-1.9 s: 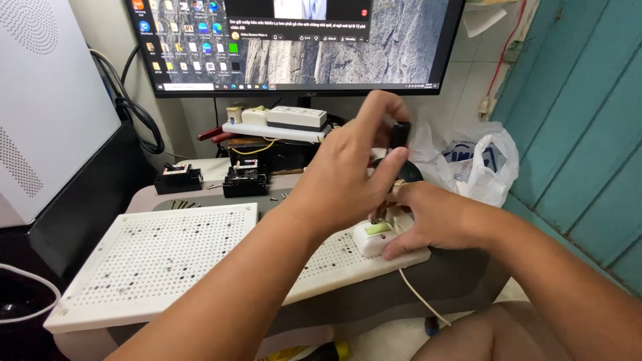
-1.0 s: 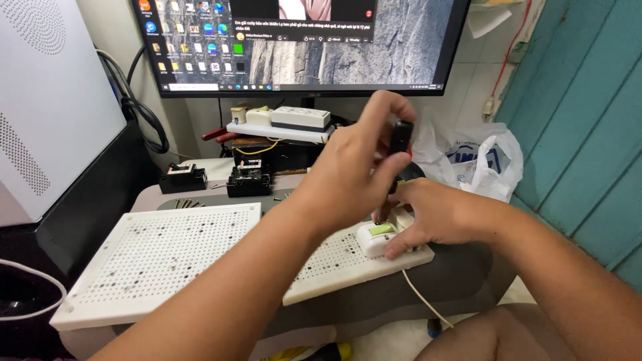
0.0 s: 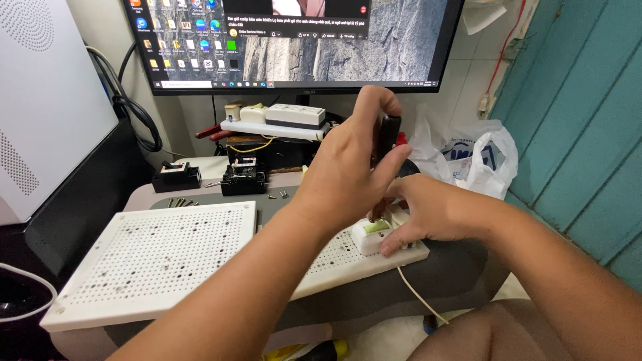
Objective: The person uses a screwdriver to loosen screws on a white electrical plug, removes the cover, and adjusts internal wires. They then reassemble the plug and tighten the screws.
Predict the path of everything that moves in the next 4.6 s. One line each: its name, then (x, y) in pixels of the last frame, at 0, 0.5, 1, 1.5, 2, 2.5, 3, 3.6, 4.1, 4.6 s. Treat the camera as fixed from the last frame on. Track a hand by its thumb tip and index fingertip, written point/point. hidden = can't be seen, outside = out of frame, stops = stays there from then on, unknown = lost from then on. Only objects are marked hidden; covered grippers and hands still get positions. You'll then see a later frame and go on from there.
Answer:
black-handled screwdriver: (382, 156) (385, 160) (388, 154) (358, 156) (325, 265) (332, 269) (332, 263) (332, 262) (333, 261) (361, 174)
small metal screw: hidden hidden hidden hidden (368, 221) (368, 223) (364, 220) (282, 187) (274, 193) hidden
left hand: (404, 151)/(392, 120) (401, 156)/(395, 117) (398, 153)/(399, 121) (368, 145)/(350, 110) (317, 226)/(308, 205) (319, 228)/(311, 213) (318, 223)/(307, 211) (315, 224)/(306, 214) (317, 222)/(308, 210) (358, 148)/(348, 113)
right hand: (380, 253)/(375, 221) (377, 252)/(376, 219) (381, 250)/(376, 220) (381, 238)/(377, 226) (373, 220)/(370, 225) (375, 226)/(374, 230) (379, 213)/(379, 216) (296, 174)/(290, 183) (318, 170)/(320, 171) (378, 246)/(371, 219)

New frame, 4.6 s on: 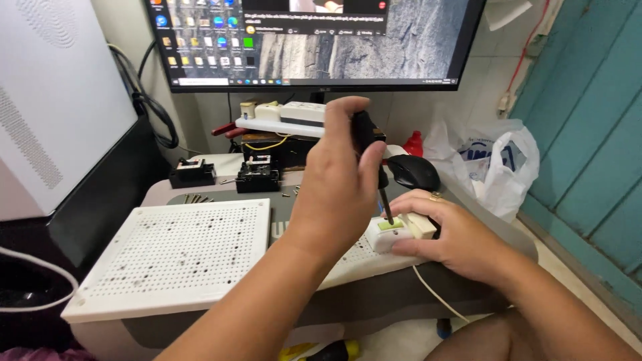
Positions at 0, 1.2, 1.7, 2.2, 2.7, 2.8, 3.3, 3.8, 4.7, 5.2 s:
black-handled screwdriver: (379, 172) (410, 179) (409, 178) (410, 177) (406, 175) (412, 176) stops
left hand: (376, 146)/(367, 109) (414, 161)/(423, 127) (418, 162)/(405, 134) (420, 157)/(417, 128) (413, 156)/(404, 129) (421, 159)/(409, 133) (422, 157)/(412, 132) (423, 157)/(409, 135) (438, 158)/(414, 134) (435, 158)/(410, 133)
right hand: (393, 247)/(386, 219) (387, 234)/(389, 235) (391, 235)/(388, 229) (392, 234)/(387, 223) (394, 234)/(381, 219) (396, 235)/(390, 230) (398, 234)/(384, 219) (396, 238)/(381, 216) (397, 235)/(416, 237) (399, 235)/(381, 221)

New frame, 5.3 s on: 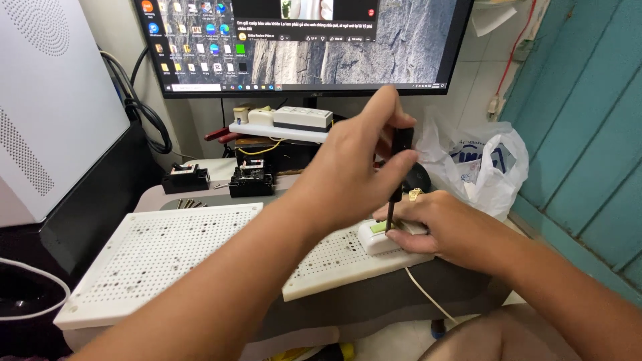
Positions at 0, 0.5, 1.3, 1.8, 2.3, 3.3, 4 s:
black-handled screwdriver: (396, 182) (379, 189) (355, 179) (314, 261) (318, 276) (327, 277) (329, 276)
narrow perforated mounting board: (349, 257) (349, 257) (415, 258) (413, 249) (401, 249) stops
white switch with green rocker and wires: (378, 235) (378, 235) (406, 213) (362, 227) (351, 232) (357, 230) (357, 231)
cream fuse holder cover: hidden (409, 220) (402, 178) (332, 213) (322, 223) stops
small metal screw: hidden (389, 235) (408, 211) (359, 231) (349, 236) (354, 233) (354, 234)
left hand: (412, 155)/(399, 135) (386, 169)/(385, 154) (347, 162)/(340, 158) (316, 272)/(302, 265) (323, 281)/(316, 282) (343, 288)/(317, 272) (335, 285)/(319, 282)
right hand: (389, 237)/(375, 222) (397, 249)/(389, 183) (426, 214)/(414, 204) (363, 205)/(368, 226) (349, 217)/(377, 231) (353, 214)/(380, 226) (351, 213)/(382, 225)

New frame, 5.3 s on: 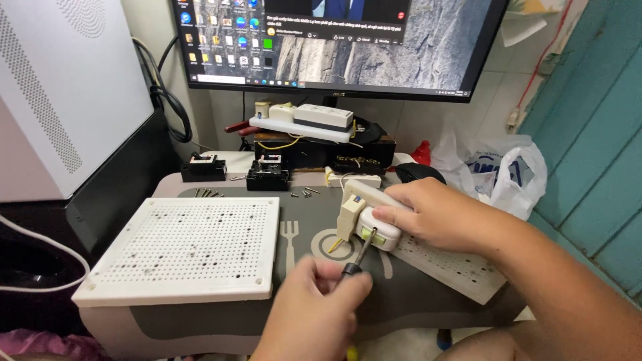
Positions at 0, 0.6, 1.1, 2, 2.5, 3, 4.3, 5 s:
black-handled screwdriver: (351, 272) (347, 272) (348, 273) (349, 276) (357, 274) (353, 276) (344, 233) (325, 233)
narrow perforated mounting board: (427, 250) (426, 252) (427, 253) (429, 253) (429, 255) (429, 253) (401, 265) (371, 279)
white switch with green rocker and wires: (378, 230) (377, 231) (378, 231) (380, 230) (384, 225) (386, 225) (392, 206) (373, 220)
cream fuse holder cover: (346, 219) (345, 220) (347, 219) (349, 218) (353, 210) (350, 213) (391, 172) (367, 183)
left hand: (365, 276)/(341, 280) (362, 269)/(341, 287) (355, 273)/(351, 287) (349, 256)/(362, 292) (351, 254)/(377, 288) (356, 251)/(349, 292) (376, 238)/(354, 256) (350, 240)/(335, 258)
right hand: (375, 211)/(403, 227) (375, 213)/(405, 228) (375, 214)/(404, 228) (375, 212)/(403, 229) (381, 221)/(383, 194) (383, 237)/(376, 231) (409, 199)/(410, 199) (398, 225)/(398, 230)

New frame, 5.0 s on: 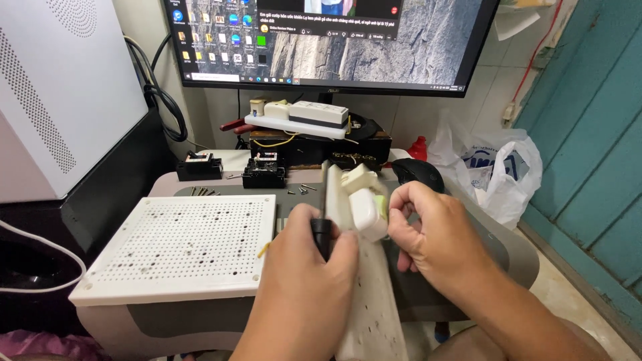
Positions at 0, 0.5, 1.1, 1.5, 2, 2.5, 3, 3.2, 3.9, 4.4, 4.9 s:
black-handled screwdriver: (321, 227) (282, 250) (270, 257) (275, 260) (277, 261) (278, 238) (271, 236) (302, 225) (250, 232) (251, 256) (265, 262)
narrow perforated mounting board: (367, 271) (333, 284) (323, 280) (326, 283) (329, 282) (338, 269) (333, 255) (354, 244) (294, 248) (296, 259) (303, 254)
white switch with green rocker and wires: (368, 213) (337, 232) (327, 234) (331, 238) (334, 239) (333, 205) (326, 191) (348, 180) (480, 126) (387, 105) (361, 111)
cream fuse holder cover: (362, 176) (333, 198) (319, 197) (323, 201) (324, 201) (328, 169) (319, 153) (342, 147) (282, 157) (289, 172) (304, 183)
small metal screw: hidden hidden (307, 165) (306, 174) (305, 186) stops
left hand: (346, 233)/(332, 251) (311, 255)/(297, 273) (304, 261)/(284, 280) (310, 264)/(291, 281) (307, 261)/(289, 279) (307, 237)/(295, 255) (300, 231)/(292, 242) (330, 222)/(323, 231) (276, 229)/(267, 235) (282, 257)/(269, 266) (295, 267)/(283, 277)
right hand: (394, 218)/(394, 223) (353, 183)/(350, 182) (317, 170)/(309, 168) (320, 175)/(313, 178) (323, 167)/(317, 169) (349, 159)/(341, 166) (362, 145)/(339, 167) (342, 180)/(352, 156) (466, 133)/(466, 134) (381, 113)/(391, 111) (344, 111)/(365, 117)

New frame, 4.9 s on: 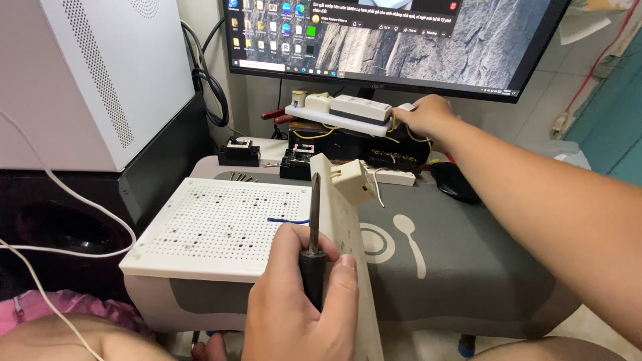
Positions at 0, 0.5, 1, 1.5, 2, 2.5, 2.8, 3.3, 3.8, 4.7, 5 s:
black-handled screwdriver: (313, 255) (337, 220) (397, 247) (381, 202) (361, 193) (370, 208) (360, 200) (345, 229) (356, 176) (401, 186) (396, 187)
narrow perforated mounting board: (351, 251) (376, 240) (441, 243) (466, 251) (453, 243) (454, 241) (451, 250) (451, 250) (452, 249) (452, 255) (453, 256)
cream fuse holder cover: (363, 179) (383, 151) (414, 159) (401, 209) (406, 209) (412, 209) (420, 190) (416, 188) (431, 188) stops
left hand: (344, 263)/(330, 271) (363, 221)/(356, 229) (425, 248)/(401, 256) (399, 215)/(375, 218) (382, 192)/(376, 197) (404, 220)/(376, 207) (391, 200)/(368, 193) (347, 242)/(359, 228) (365, 164)/(355, 143) (405, 164)/(430, 134) (416, 172)/(400, 143)
right hand: (388, 109)/(407, 117) (425, 94)/(435, 101) (384, 188)/(393, 177) (392, 265)/(411, 232) (390, 262)/(397, 218) (398, 228)/(386, 207) (413, 201)/(410, 189) (413, 189)/(422, 190) (377, 241)/(384, 214) (378, 254)/(383, 225) (379, 255)/(383, 230)

